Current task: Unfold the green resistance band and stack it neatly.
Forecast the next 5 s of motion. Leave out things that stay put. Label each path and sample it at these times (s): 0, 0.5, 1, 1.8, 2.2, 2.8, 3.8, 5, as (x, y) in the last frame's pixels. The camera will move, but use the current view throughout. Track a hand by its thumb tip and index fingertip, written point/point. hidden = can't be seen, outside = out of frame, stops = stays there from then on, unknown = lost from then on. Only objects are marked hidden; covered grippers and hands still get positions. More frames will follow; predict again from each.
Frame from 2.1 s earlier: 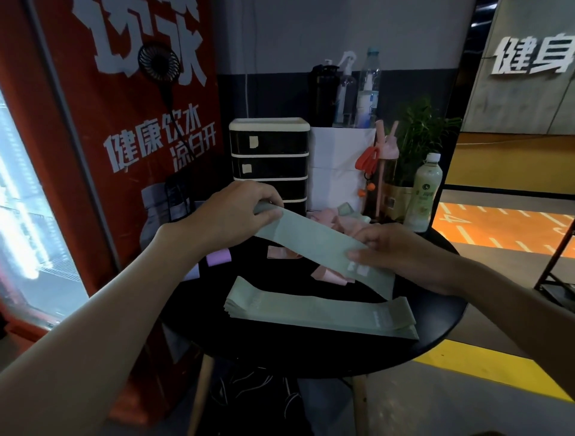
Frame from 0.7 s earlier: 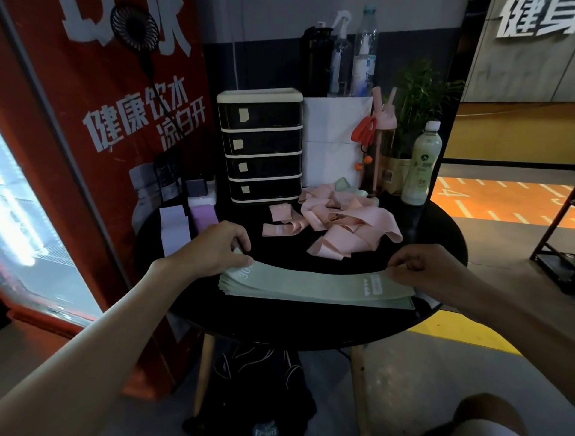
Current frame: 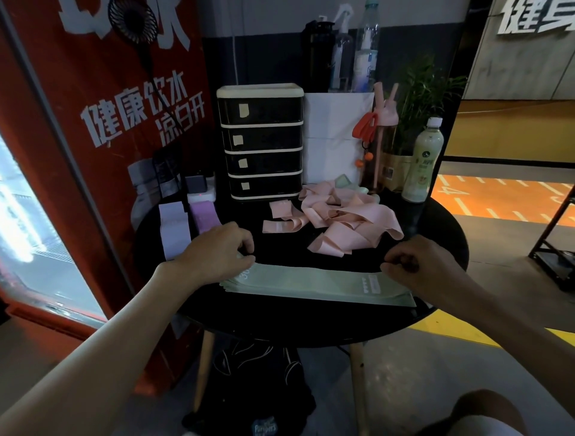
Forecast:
green resistance band: (316, 281) (334, 281) (326, 273) stops
green resistance band: (346, 183) (346, 183) (346, 183) (355, 182) (376, 175) (366, 159) (331, 173) (301, 177)
left hand: (255, 256)/(253, 254) (331, 272)/(320, 273) (331, 271)/(323, 269) (332, 272)/(323, 269) (334, 273)/(325, 270) (342, 161)/(331, 138) (322, 96)/(323, 93) (243, 116)/(238, 112)
right hand: (379, 267)/(384, 268) (373, 287)/(373, 284) (373, 197)/(370, 196) (365, 199)/(374, 207) (388, 168)/(395, 176) (392, 118)/(370, 102) (345, 100)/(338, 96) (340, 209)/(329, 191)

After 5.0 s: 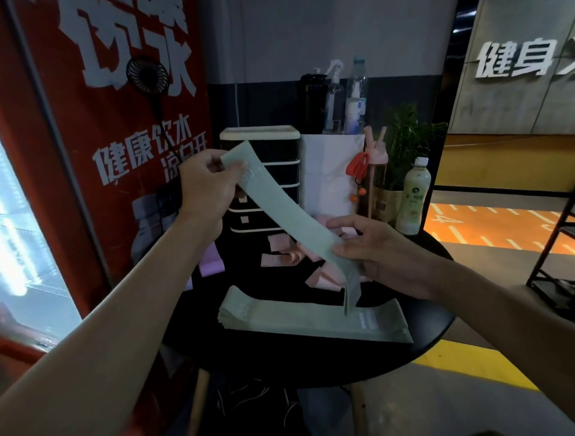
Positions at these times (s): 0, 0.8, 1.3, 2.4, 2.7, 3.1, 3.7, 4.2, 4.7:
green resistance band: (298, 223) (314, 313) (310, 315) hidden hidden hidden hidden hidden hidden
stack of green resistance bands: (313, 325) (313, 325) (310, 324) (314, 324) (319, 315) (319, 311) (321, 310) (321, 321) (333, 301)
left hand: (245, 164)/(240, 160) (240, 287)/(234, 285) (236, 301)/(249, 286) (254, 314)/(255, 291) (262, 318)/(263, 293) (261, 312)/(261, 299) (261, 312)/(252, 305) (265, 303)/(254, 293) (309, 254)/(301, 213)
right hand: (335, 250)/(324, 232) (373, 302)/(368, 299) (375, 313)/(366, 316) (377, 328)/(377, 313) (384, 321)/(377, 299) (378, 316)/(378, 299) (382, 313)/(395, 292) (381, 317)/(385, 316) (317, 274)/(314, 246)

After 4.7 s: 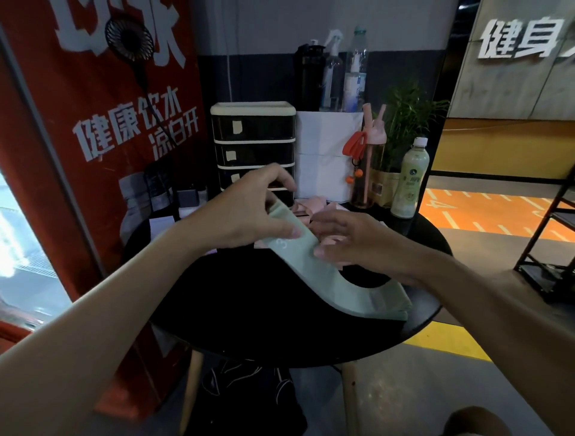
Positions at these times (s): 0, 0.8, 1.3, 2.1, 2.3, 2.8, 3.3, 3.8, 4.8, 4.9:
stack of green resistance bands: (328, 280) (302, 229) (288, 228) (246, 207) (257, 270) (251, 280) (253, 287) (246, 286) (233, 283) (235, 284)
left hand: (303, 233)/(296, 190) (275, 154)/(243, 126) (276, 194)/(268, 174) (251, 229)/(245, 229) (259, 296)/(250, 301) (247, 292)/(242, 292) (242, 283)/(240, 272) (238, 281)/(238, 276) (224, 285)/(222, 241) (222, 292)/(223, 241)
right hand: (312, 254)/(308, 225) (298, 175)/(287, 169) (272, 128)/(267, 132) (254, 149)/(249, 158) (260, 220)/(262, 234) (242, 238)/(244, 250) (241, 250)/(242, 262) (243, 274)/(259, 302) (225, 299)/(250, 265) (232, 302)/(249, 253)

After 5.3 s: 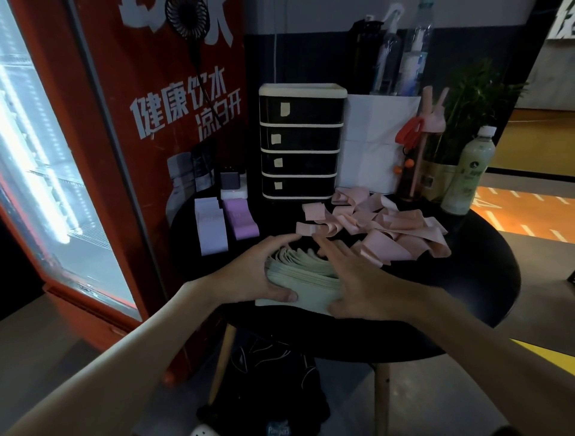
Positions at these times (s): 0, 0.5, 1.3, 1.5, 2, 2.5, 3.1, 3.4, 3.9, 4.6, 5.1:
stack of green resistance bands: (304, 280) (303, 280) (312, 283) (308, 282) (305, 284) (311, 265) (285, 206) (280, 206) stops
left hand: (296, 298)/(302, 236) (288, 301)/(299, 261) (288, 301)/(310, 247) (286, 292)/(302, 261) (276, 288)/(282, 256) (281, 264)/(285, 215) (282, 172)/(267, 165) (278, 181)/(270, 179) (277, 188)/(272, 189) (275, 195)/(270, 192) (273, 203)/(271, 197)
right hand: (323, 306)/(312, 231) (315, 302)/(311, 245) (320, 306)/(323, 268) (321, 303)/(324, 265) (323, 296)/(324, 266) (330, 279)/(325, 260) (291, 214)/(289, 218) (268, 223)/(293, 209) (266, 228)/(281, 193) (270, 228)/(278, 201) (269, 227)/(284, 202)

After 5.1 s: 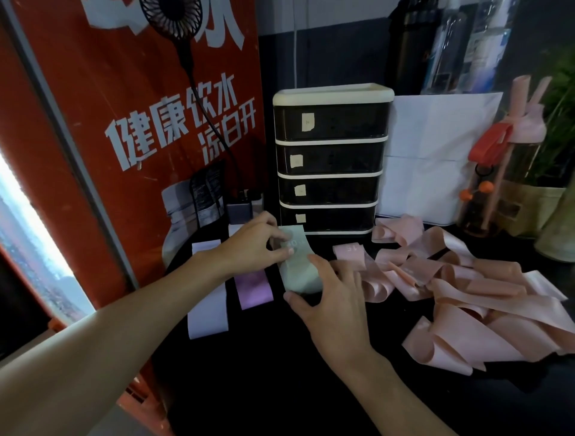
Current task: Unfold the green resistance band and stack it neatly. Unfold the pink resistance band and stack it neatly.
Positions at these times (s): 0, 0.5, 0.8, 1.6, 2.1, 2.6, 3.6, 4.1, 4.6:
stack of green resistance bands: (299, 261) (300, 262) (300, 261) (321, 300) (318, 292) (300, 264) (305, 277) (309, 285) (313, 286)
pink resistance band: (364, 271) (364, 271) (364, 271) (364, 271) (364, 271) (364, 271) (364, 271) (351, 275) (353, 272)
left hand: (293, 250)/(290, 238) (299, 259)/(290, 235) (298, 254)/(294, 240) (326, 274)/(315, 262) (295, 256)/(302, 253) (289, 239)/(289, 222) (291, 253)/(295, 254) (307, 251)/(309, 252) (314, 258)/(313, 257)
right hand: (287, 292)/(307, 252) (291, 289)/(308, 255) (293, 288)/(309, 257) (361, 313)/(367, 284) (326, 315)/(328, 280) (298, 290)/(306, 260) (303, 295)/(312, 265) (348, 259)/(346, 250) (366, 259)/(356, 263)

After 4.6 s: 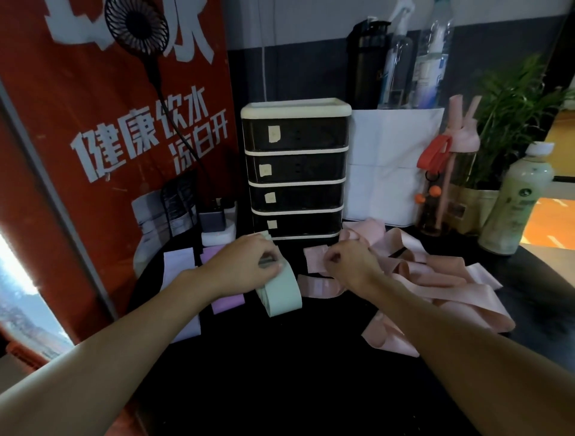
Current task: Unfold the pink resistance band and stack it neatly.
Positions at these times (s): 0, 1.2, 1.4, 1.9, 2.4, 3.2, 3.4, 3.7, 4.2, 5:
pink resistance band: (322, 273) (368, 258) (404, 269) (433, 415) (349, 350) (388, 428) (388, 430) (388, 427) (381, 426) (381, 426)
pink resistance band: (388, 335) (388, 335) (388, 335) (388, 335) (388, 335) (388, 335) (388, 335) (388, 335) (411, 328) (419, 342)
left hand: (283, 261)/(282, 260) (382, 160)/(392, 183) (380, 134)/(400, 154) (408, 134)/(425, 131) (261, 196)/(265, 198) (274, 377)/(277, 380) (294, 398)/(292, 397) (295, 394)/(288, 389) (404, 321)/(390, 321) (409, 336)/(416, 310)
right hand: (333, 260)/(323, 264) (406, 186)/(382, 183) (444, 175)/(438, 144) (428, 209)/(422, 214) (404, 417)/(389, 344) outside/(500, 429) outside (504, 435)/outside (425, 359)/(427, 314) (445, 359)/(440, 329)

